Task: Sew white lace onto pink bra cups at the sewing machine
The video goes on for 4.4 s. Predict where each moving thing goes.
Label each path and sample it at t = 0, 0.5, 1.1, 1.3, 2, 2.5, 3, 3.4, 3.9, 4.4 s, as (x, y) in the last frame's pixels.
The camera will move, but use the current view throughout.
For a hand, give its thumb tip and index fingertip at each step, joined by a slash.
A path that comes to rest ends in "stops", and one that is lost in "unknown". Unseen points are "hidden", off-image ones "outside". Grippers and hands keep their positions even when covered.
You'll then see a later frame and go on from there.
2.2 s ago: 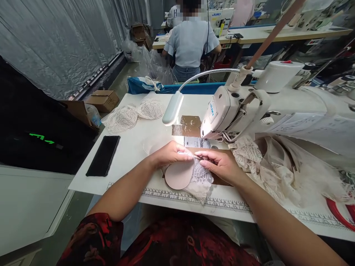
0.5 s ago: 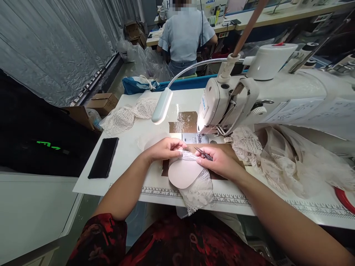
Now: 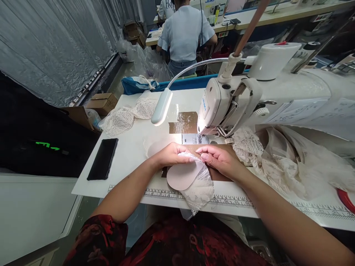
pink padded bra with white lace: (186, 175) (187, 176) (187, 177) (187, 178) (188, 177) (189, 176) (189, 178) (189, 178) (192, 180) (195, 177)
small metal thread snips: (201, 154) (200, 158) (200, 159) (200, 159) (201, 157) (200, 157) (200, 159) (200, 159) (197, 153) (208, 158)
left hand: (195, 161)/(193, 161) (197, 163)/(190, 165) (194, 163)/(188, 164) (196, 164)/(186, 166) (192, 162)/(187, 163) (194, 161)/(192, 164) (196, 163)/(192, 166) (198, 164)/(186, 166) (198, 165)/(191, 165) (180, 165)/(178, 164)
right hand: (201, 155)/(195, 154) (195, 159)/(194, 160) (196, 161)/(193, 159) (193, 160)/(191, 160) (199, 159)/(197, 159) (197, 158)/(196, 159) (194, 160)/(193, 160) (196, 161)/(196, 161) (196, 157)/(194, 153) (202, 162)/(201, 163)

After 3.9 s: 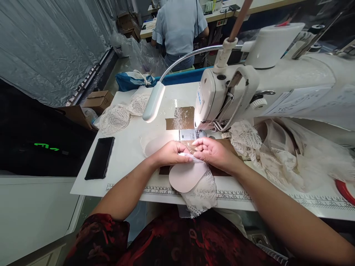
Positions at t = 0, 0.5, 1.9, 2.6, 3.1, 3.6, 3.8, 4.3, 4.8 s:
pink padded bra with white lace: (189, 176) (192, 173) (187, 174) (188, 173) (192, 169) (192, 175) stops
small metal thread snips: (194, 149) (205, 154) (199, 154) (208, 149) (201, 172) (191, 148) (194, 147) (192, 152) (191, 146)
left hand: (195, 161)/(188, 161) (176, 162)/(174, 160) (197, 159)/(195, 158) (188, 170)/(186, 161) (173, 143)/(170, 141) (182, 152)/(182, 146) (186, 154)/(181, 154) (187, 155)/(185, 159) (189, 155)/(186, 160)
right hand: (193, 153)/(191, 149) (198, 158)/(198, 159) (196, 156)/(195, 156) (200, 150)/(199, 144) (208, 173)/(207, 177) (183, 151)/(187, 157) (186, 150)/(186, 153) (187, 153)/(185, 153) (187, 150)/(186, 147)

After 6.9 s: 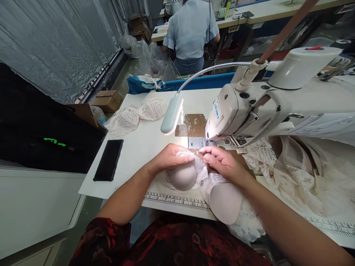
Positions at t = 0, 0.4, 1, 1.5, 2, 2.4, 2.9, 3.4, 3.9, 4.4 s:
pink padded bra with white lace: (204, 185) (205, 188) (208, 189) (207, 188) (207, 190) (210, 193) (211, 193) (149, 168) (134, 117) (131, 117)
small metal thread snips: (201, 155) (203, 162) (206, 158) (205, 158) (203, 161) (202, 160) (244, 187) (181, 162) (163, 139) (342, 189)
left hand: (194, 159)/(194, 161) (199, 166)/(194, 168) (194, 167)/(187, 166) (195, 163)/(191, 163) (198, 165)/(195, 168) (201, 168)/(189, 172) (188, 170)/(186, 160) (139, 156)/(138, 156) (136, 130)/(133, 116) (153, 158)/(155, 145)
right hand: (203, 156)/(198, 153) (198, 163)/(197, 163) (197, 163)/(199, 165) (199, 161)/(199, 161) (200, 162)/(199, 163) (199, 160)/(198, 163) (237, 189)/(241, 191) (178, 166)/(168, 156) (165, 139)/(154, 134) (318, 184)/(320, 168)

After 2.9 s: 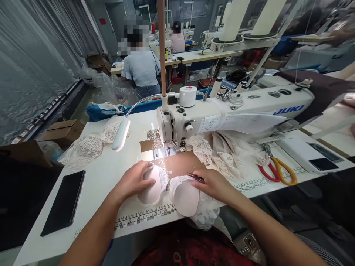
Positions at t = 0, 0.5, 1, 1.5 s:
pink padded bra with white lace: (172, 192) (110, 188) (95, 144) (90, 144)
small metal thread snips: (197, 178) (142, 173) (128, 158) (236, 157)
left hand: (153, 179)/(151, 171) (100, 180)/(99, 181) (99, 157)/(95, 143) (117, 178)/(120, 165)
right hand: (193, 181)/(196, 182) (139, 177)/(130, 171) (129, 157)/(119, 155) (227, 158)/(226, 149)

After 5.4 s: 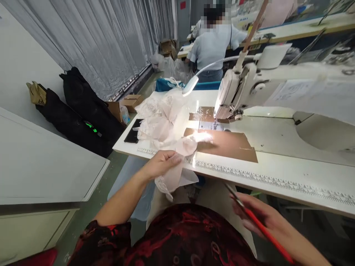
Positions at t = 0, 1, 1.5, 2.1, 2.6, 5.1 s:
red-handled scissors: hidden (195, 199) (194, 196) (223, 214) (211, 208) hidden
pink mesh and white lace cup pair: (179, 160) (181, 175) (182, 175) (188, 188) (174, 204) (257, 146)
left hand: (182, 157)/(180, 163) (174, 184)/(175, 191) (173, 184)/(177, 186) (181, 179)/(188, 179) (182, 190)/(189, 192) (206, 126)/(199, 117)

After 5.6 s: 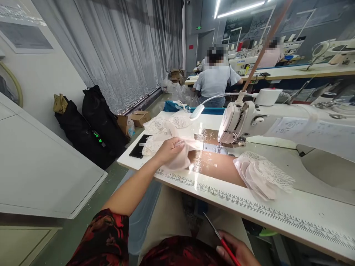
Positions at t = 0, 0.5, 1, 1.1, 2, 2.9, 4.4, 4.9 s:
red-handled scissors: hidden (211, 232) (196, 223) (195, 222) (196, 222) (221, 238) (209, 238) (221, 244)
pink mesh and white lace cup pair: (180, 152) (184, 188) (180, 189) (179, 189) (180, 188) (181, 203) (172, 222) (183, 235)
left hand: (185, 145)/(183, 149) (179, 194)/(182, 199) (174, 199)/(178, 200) (173, 200)/(178, 201) (174, 199)/(177, 201) (177, 191)/(180, 195) (183, 219)/(188, 227) (187, 233)/(198, 217)

